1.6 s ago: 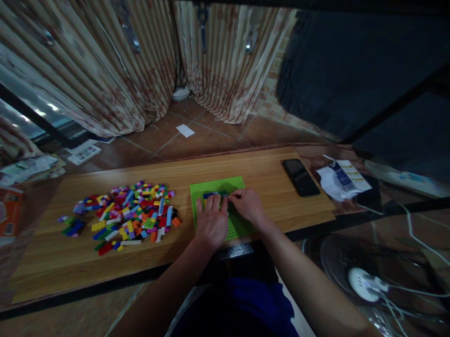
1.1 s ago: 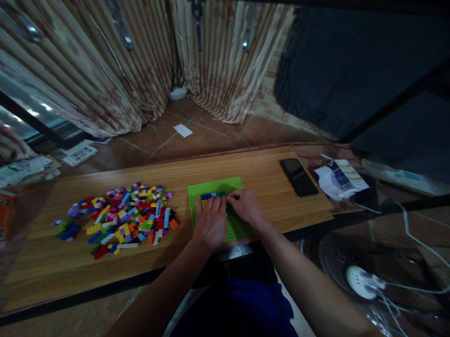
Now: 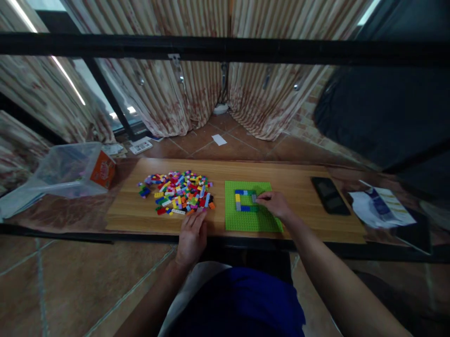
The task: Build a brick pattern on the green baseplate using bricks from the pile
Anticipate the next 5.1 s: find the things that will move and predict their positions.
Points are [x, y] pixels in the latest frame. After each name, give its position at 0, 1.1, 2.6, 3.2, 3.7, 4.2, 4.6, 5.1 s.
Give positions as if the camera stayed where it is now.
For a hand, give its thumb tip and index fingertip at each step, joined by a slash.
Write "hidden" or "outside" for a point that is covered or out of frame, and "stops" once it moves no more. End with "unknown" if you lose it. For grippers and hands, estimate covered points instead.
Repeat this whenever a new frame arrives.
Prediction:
light blue brick: hidden hidden hidden [222, 211] [260, 201] [256, 201] stops
left hand: [204, 223]/[209, 212] [186, 221]/[185, 208] [183, 221]/[184, 208] [194, 224]/[196, 212] [237, 217]/[242, 207] [251, 213]/[254, 204] stops
right hand: [257, 200]/[256, 201] [202, 208]/[201, 203] [188, 217]/[189, 214] [222, 215]/[220, 211] [261, 204]/[258, 201] [259, 205]/[254, 200] [261, 202]/[255, 199] [261, 201]/[257, 197]

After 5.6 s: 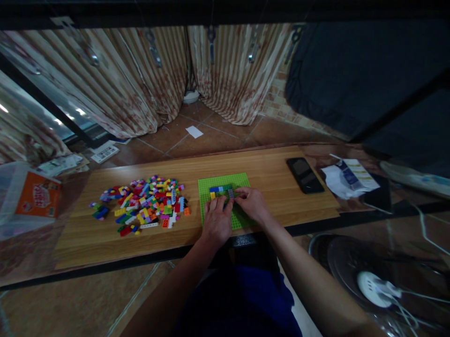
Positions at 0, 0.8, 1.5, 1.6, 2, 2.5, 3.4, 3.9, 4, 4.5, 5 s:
left hand: [229, 213]/[234, 201] [229, 214]/[233, 201] [223, 211]/[230, 199] [224, 211]/[231, 199] [227, 210]/[231, 201] [215, 216]/[223, 200] [175, 245]/[181, 230] [137, 251]/[137, 237] [127, 250]/[126, 236] [128, 236]/[124, 222] [127, 220]/[132, 214]
right hand: [237, 198]/[233, 192] [237, 200]/[234, 193] [233, 197]/[234, 191] [233, 197]/[234, 191] [235, 197]/[234, 190] [238, 191]/[235, 188] [211, 200]/[215, 183] [189, 218]/[188, 205] [186, 222]/[184, 210] [186, 223]/[182, 213] [185, 223]/[181, 215]

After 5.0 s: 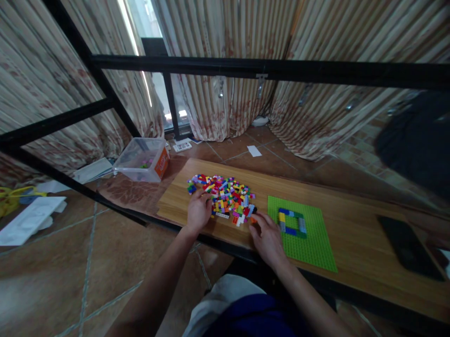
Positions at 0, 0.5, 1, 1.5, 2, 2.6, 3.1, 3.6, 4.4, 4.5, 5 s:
yellow brick: hidden hidden [232, 205] [233, 198] [245, 198] [316, 225] [302, 218] [293, 223] stops
long white brick: hidden [216, 203] [224, 209] hidden hidden hidden hidden [208, 201] stops
long green and blue brick piece: hidden hidden [227, 212] [228, 211] hidden hidden [198, 199] stops
left hand: [210, 200]/[213, 197] [213, 198]/[212, 198] [226, 203]/[228, 202] [227, 190]/[234, 195] [208, 179]/[212, 188] [223, 183]/[220, 178] [231, 190]/[227, 180] [275, 222]/[280, 213] [292, 230]/[293, 220] [294, 233]/[296, 221] [297, 238]/[299, 225]
right hand: [254, 225]/[250, 216] [239, 215]/[236, 204] [229, 213]/[228, 206] [227, 201]/[232, 204] [244, 198]/[244, 195] [317, 226]/[315, 223] [305, 219]/[302, 218] [300, 223]/[294, 222] [315, 222]/[310, 218] [314, 222]/[312, 219] [303, 224]/[306, 222]

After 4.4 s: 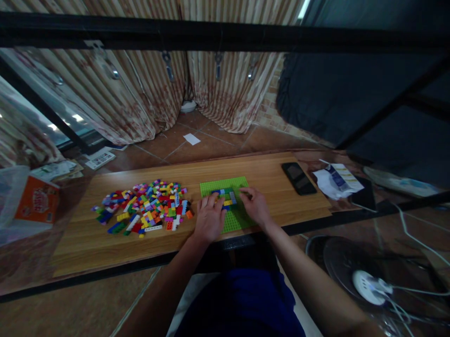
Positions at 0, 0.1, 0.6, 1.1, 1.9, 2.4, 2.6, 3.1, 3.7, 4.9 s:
lime green brick: hidden hidden hidden hidden hidden hidden hidden [173, 213] [167, 228] hidden
left hand: [225, 210]/[225, 200] [227, 212]/[227, 200] [231, 215]/[231, 202] [231, 214]/[231, 203] [216, 232]/[218, 214] [167, 247]/[167, 229] [166, 245]/[166, 229] [165, 242]/[165, 227] [164, 223]/[166, 219] [164, 230]/[175, 229]
right hand: [241, 194]/[238, 191] [239, 194]/[239, 191] [233, 199]/[236, 196] [234, 201]/[234, 197] [236, 195]/[235, 193] [189, 220]/[186, 215] [176, 219]/[176, 212] [172, 215]/[170, 209] [165, 222]/[168, 216] [159, 230]/[159, 230]

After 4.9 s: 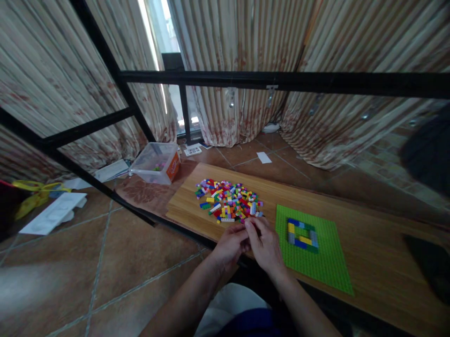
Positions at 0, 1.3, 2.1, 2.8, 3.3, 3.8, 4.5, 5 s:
small red brick: [243, 222] [244, 207] [246, 202] hidden hidden hidden hidden hidden
dark blue brick: hidden hidden hidden hidden [198, 191] [225, 206] [229, 213] [253, 232]
dark green brick: hidden hidden hidden hidden [196, 194] [210, 202] [234, 215] [269, 231]
left hand: [257, 227]/[259, 230] [252, 211]/[249, 216] [237, 211]/[240, 200] [203, 196]/[203, 186] [201, 194]/[199, 188] [226, 209]/[227, 207] [230, 211]/[231, 212] [255, 233]/[253, 228]
right hand: [247, 223]/[242, 223] [250, 200]/[241, 208] [242, 203]/[245, 201] [249, 205]/[249, 208] [248, 211]/[245, 214] [227, 213]/[224, 214] [238, 215]/[236, 207] [273, 233]/[270, 229]

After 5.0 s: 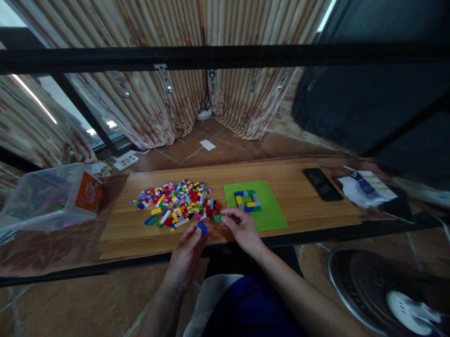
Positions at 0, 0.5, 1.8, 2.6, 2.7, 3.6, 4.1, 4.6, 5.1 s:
dark blue brick: [202, 227] [223, 230] [234, 211] [199, 228] [197, 226] stops
dark green brick: [218, 217] [265, 200] [264, 196] [214, 225] [213, 225] [214, 225] [213, 225] [252, 197] [251, 197]
left hand: [204, 228]/[204, 222] [227, 231]/[224, 226] [237, 215]/[236, 207] [195, 234]/[201, 224] [193, 232]/[198, 221] [152, 217]/[154, 209] [160, 210]/[158, 208] [224, 212]/[225, 204] [244, 199]/[247, 191]
right hand: [222, 217]/[219, 215] [266, 202]/[264, 198] [267, 198]/[264, 197] [219, 226]/[215, 226] [218, 227]/[215, 226] [226, 243]/[220, 246] [216, 227]/[210, 225] [255, 199]/[250, 198] [257, 199]/[251, 200]

